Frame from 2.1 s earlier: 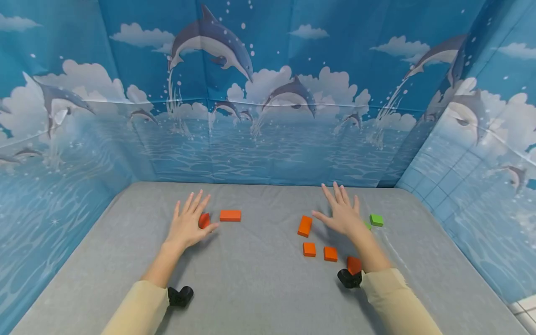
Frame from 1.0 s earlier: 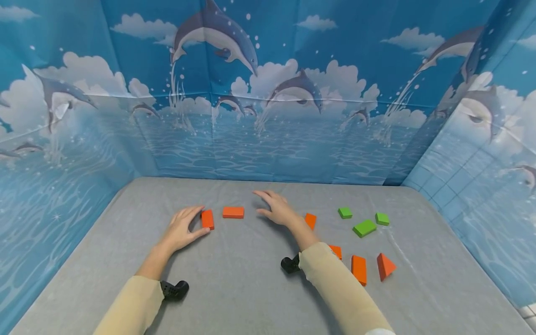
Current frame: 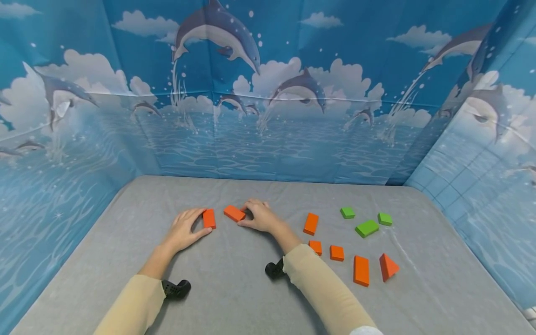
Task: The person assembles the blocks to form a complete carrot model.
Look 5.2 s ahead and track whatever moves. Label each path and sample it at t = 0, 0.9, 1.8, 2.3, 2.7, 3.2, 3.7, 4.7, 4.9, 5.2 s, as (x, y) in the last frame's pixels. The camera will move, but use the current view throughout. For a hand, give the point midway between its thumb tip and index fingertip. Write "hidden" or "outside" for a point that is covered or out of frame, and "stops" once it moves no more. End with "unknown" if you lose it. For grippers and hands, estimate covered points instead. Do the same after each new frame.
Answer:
red-orange rectangular block: (209, 219) (209, 219) (209, 219) (209, 219) (209, 219) (231, 220) (252, 231) stops
red-orange rectangular block: (234, 213) (234, 215) (248, 218) (263, 234) stops
right hand: (247, 217) (240, 215) (255, 219) (271, 235) (272, 235) (272, 236) (273, 236) (273, 230) (289, 216) (314, 217)

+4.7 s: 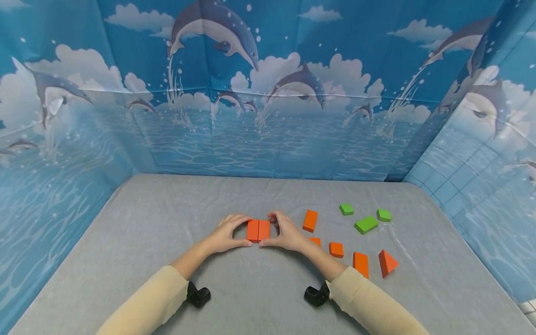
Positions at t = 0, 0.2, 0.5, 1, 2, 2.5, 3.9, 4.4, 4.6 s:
orange rectangular block: (310, 221) (310, 221) (310, 221) (310, 220) (277, 228) stops
small orange square block: (316, 242) (316, 242) (316, 242) (316, 242) (316, 242) hidden (315, 244) (303, 241) (286, 240)
right hand: (273, 228) (288, 214) (314, 215) (320, 220) (286, 229) (284, 231) (323, 245) (312, 242) (294, 241)

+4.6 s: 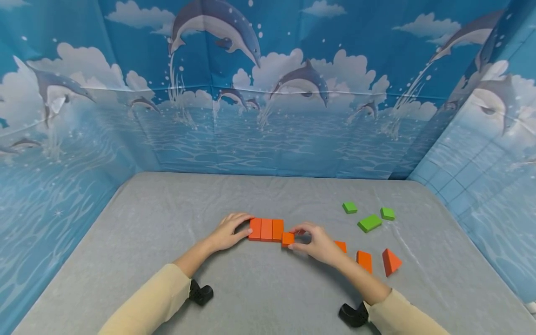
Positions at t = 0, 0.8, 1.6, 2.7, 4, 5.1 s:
small orange square block: (288, 239) (261, 245) stops
small orange square block: (342, 247) (342, 247) (342, 247) (339, 248) (283, 243) (273, 244)
right hand: (297, 240) (270, 245) (268, 247) (344, 245) (291, 243) (280, 246)

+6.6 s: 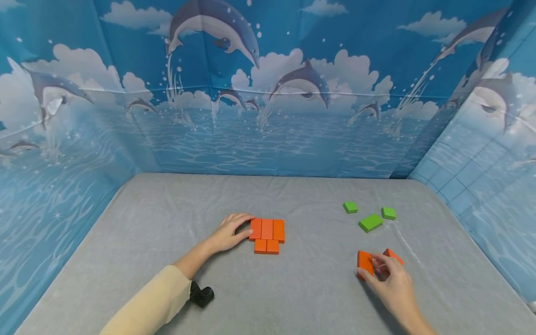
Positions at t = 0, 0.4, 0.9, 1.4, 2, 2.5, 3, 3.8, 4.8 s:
orange rectangular block: (365, 263) (365, 265) (360, 263) (326, 249) (268, 260) (265, 261) stops
right hand: (371, 262) (371, 267) (371, 271) (339, 255) (282, 261) (279, 263) (278, 264) (278, 265) (365, 237)

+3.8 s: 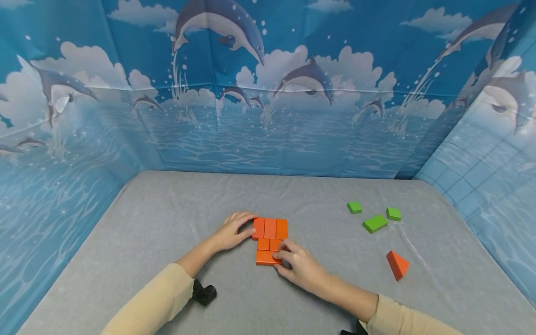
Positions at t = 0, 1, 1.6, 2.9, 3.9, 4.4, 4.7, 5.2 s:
orange triangular block: (397, 265) (397, 265) (399, 263) (324, 252) (267, 264) stops
right hand: (282, 263) (370, 235) (405, 256) (335, 252) (274, 266) stops

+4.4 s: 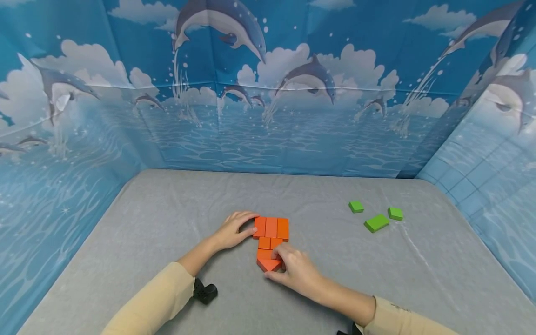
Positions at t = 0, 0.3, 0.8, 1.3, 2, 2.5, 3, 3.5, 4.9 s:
long green rectangular block: (377, 222) (377, 222) (377, 222) (377, 222) (377, 222) (377, 223) (360, 212) (297, 203) (273, 209)
right hand: (276, 268) (276, 268) (276, 269) (313, 230) (391, 219) (389, 221) (371, 214) (310, 206) (283, 208)

